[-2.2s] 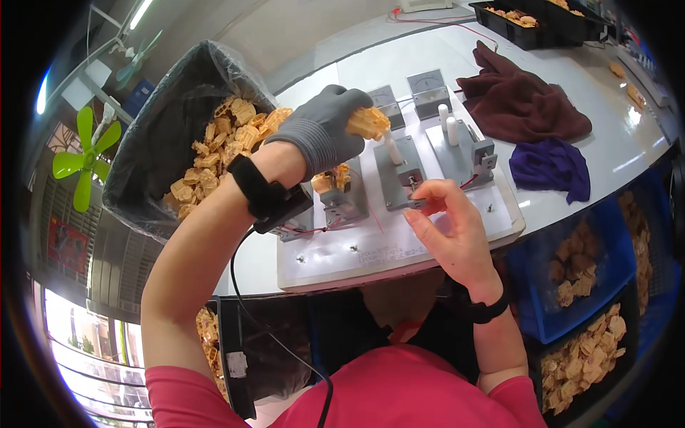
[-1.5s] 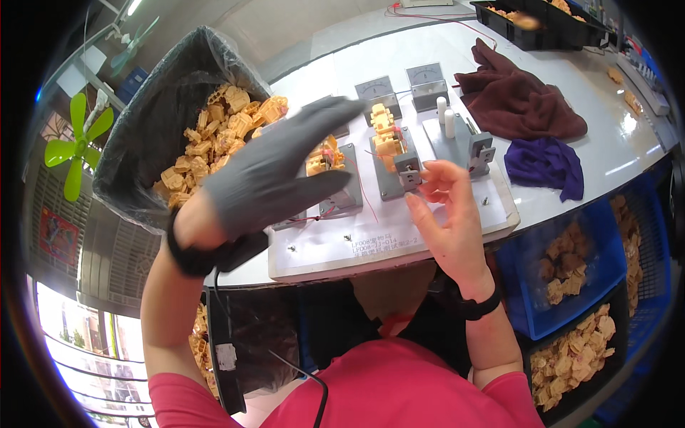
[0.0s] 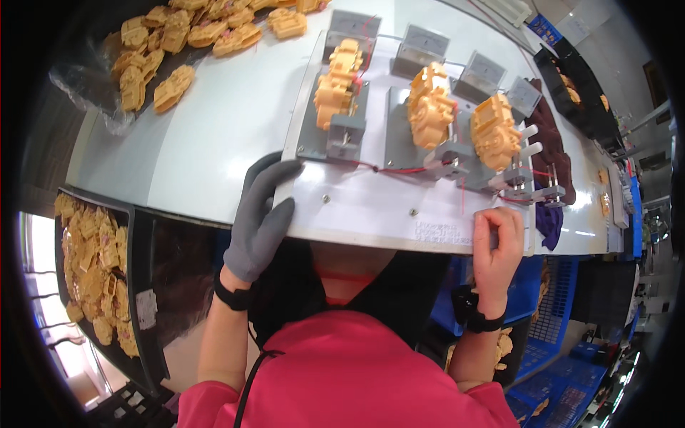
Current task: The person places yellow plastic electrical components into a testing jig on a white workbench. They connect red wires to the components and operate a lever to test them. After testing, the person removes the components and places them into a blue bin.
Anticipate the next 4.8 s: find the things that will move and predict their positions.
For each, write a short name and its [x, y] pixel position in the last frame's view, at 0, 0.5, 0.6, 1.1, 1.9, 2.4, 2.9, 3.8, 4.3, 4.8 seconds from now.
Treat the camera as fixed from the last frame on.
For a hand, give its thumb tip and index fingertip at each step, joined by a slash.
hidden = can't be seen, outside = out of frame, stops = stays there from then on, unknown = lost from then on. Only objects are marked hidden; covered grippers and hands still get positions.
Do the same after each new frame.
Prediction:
left hand: [287, 211]/[295, 166] [289, 205]/[296, 168] [289, 205]/[296, 170] [291, 199]/[293, 179] [261, 168]/[268, 163] [249, 160]/[267, 147] [253, 163]/[268, 148] [252, 164]/[258, 159] stops
right hand: [480, 219]/[484, 217] [484, 216]/[488, 214] [485, 217]/[488, 214] [485, 217]/[489, 214] [488, 216]/[490, 215] [488, 216]/[490, 214] [488, 216]/[489, 214] [482, 218]/[486, 216] [486, 220]/[493, 213] [497, 224]/[501, 216]

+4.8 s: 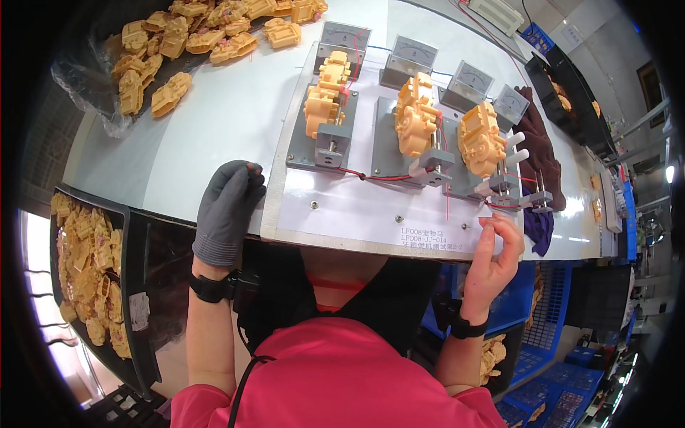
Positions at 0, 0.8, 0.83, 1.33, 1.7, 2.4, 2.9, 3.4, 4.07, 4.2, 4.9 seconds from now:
left hand: [241, 173]/[249, 166] [232, 171]/[243, 164] [231, 171]/[242, 164] [232, 169]/[244, 163] [233, 170]/[244, 163] [232, 170]/[243, 161] [232, 170]/[243, 160] [232, 169]/[244, 161] [233, 171]/[244, 162] [235, 170]/[247, 162] [311, 222]/[308, 206]
right hand: [483, 230]/[488, 223] [466, 230]/[471, 224] [466, 230]/[472, 224] [469, 230]/[473, 225] [468, 230]/[473, 225] [468, 228]/[472, 224] [469, 227]/[473, 224] [470, 224]/[474, 222] [473, 225]/[475, 221] [485, 227]/[488, 221] [411, 230]/[417, 221]

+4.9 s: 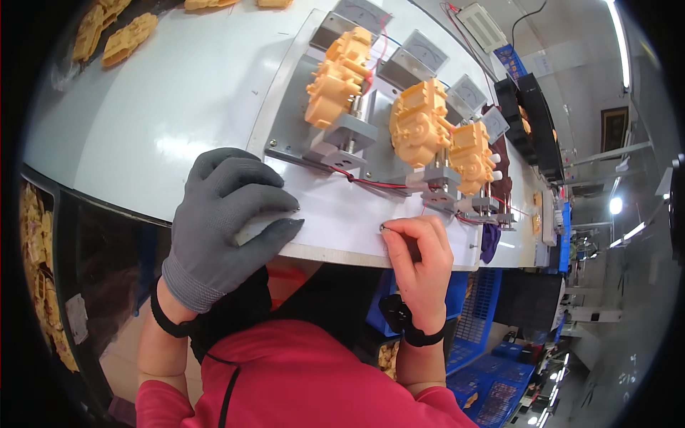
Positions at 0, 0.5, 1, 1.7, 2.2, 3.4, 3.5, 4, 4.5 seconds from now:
left hand: [280, 223]/[281, 205] [282, 218]/[284, 205] [284, 215]/[285, 201] [288, 213]/[289, 199] [287, 211]/[286, 198] [292, 203]/[286, 193] stops
right hand: [383, 236]/[392, 228] [385, 235]/[392, 228] [387, 229]/[393, 224] [419, 244]/[414, 241] [419, 252]/[424, 236] [400, 238]/[408, 235] [401, 238]/[407, 234] [411, 238]/[411, 226] [414, 238]/[412, 224]

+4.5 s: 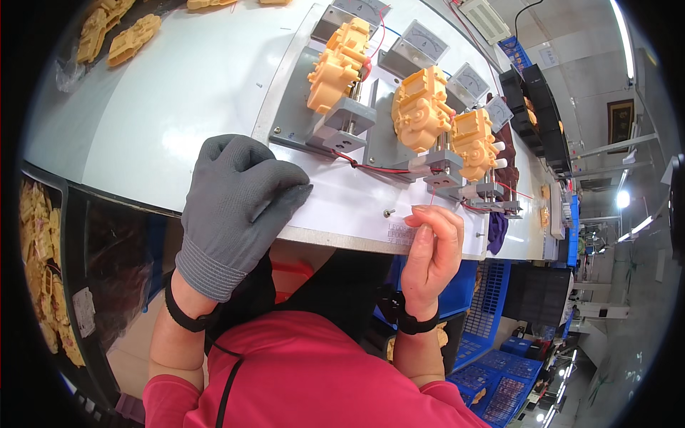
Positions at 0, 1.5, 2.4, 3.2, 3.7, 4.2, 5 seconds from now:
right hand: [419, 225]/[416, 210] [411, 224]/[409, 208] [445, 224]/[448, 217] [445, 224]/[448, 217] unknown

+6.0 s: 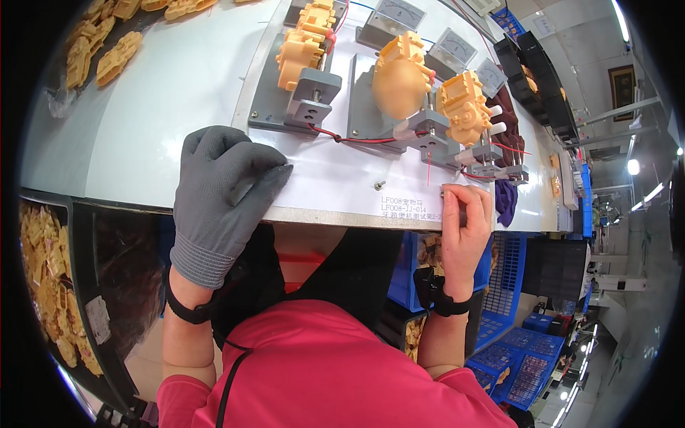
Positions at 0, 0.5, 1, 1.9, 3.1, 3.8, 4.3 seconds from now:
left hand: [272, 175]/[264, 162] [273, 175]/[267, 163] [276, 173]/[270, 163] [278, 174]/[272, 164] [284, 177]/[279, 163] [292, 179]/[289, 167] [284, 182]/[281, 170]

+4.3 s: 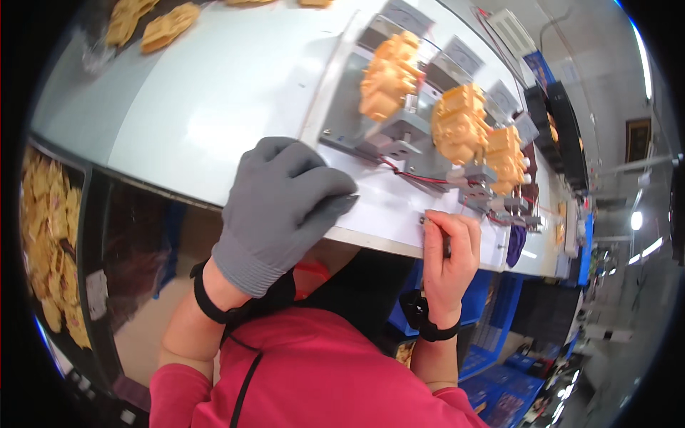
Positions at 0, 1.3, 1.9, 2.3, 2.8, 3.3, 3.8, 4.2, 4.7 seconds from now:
gray spring-loaded contact lever: [401, 149] [401, 149] [401, 149] [401, 149] [401, 149] [401, 149] [401, 149] [401, 149] [388, 144]
left hand: [337, 201]/[338, 189] [291, 205]/[296, 191] [291, 209]/[287, 195] [295, 213]/[287, 198] [296, 216]/[289, 202] [323, 216]/[323, 195] [337, 201]/[336, 186] [315, 196]/[314, 177] [310, 191]/[310, 173]
right hand: [424, 225]/[431, 215] [412, 241]/[432, 221] [408, 243]/[431, 220] [407, 241]/[430, 220] [407, 240]/[429, 219] [410, 247]/[429, 229] [376, 228]/[416, 184] [352, 187]/[403, 128] [346, 186]/[395, 126]

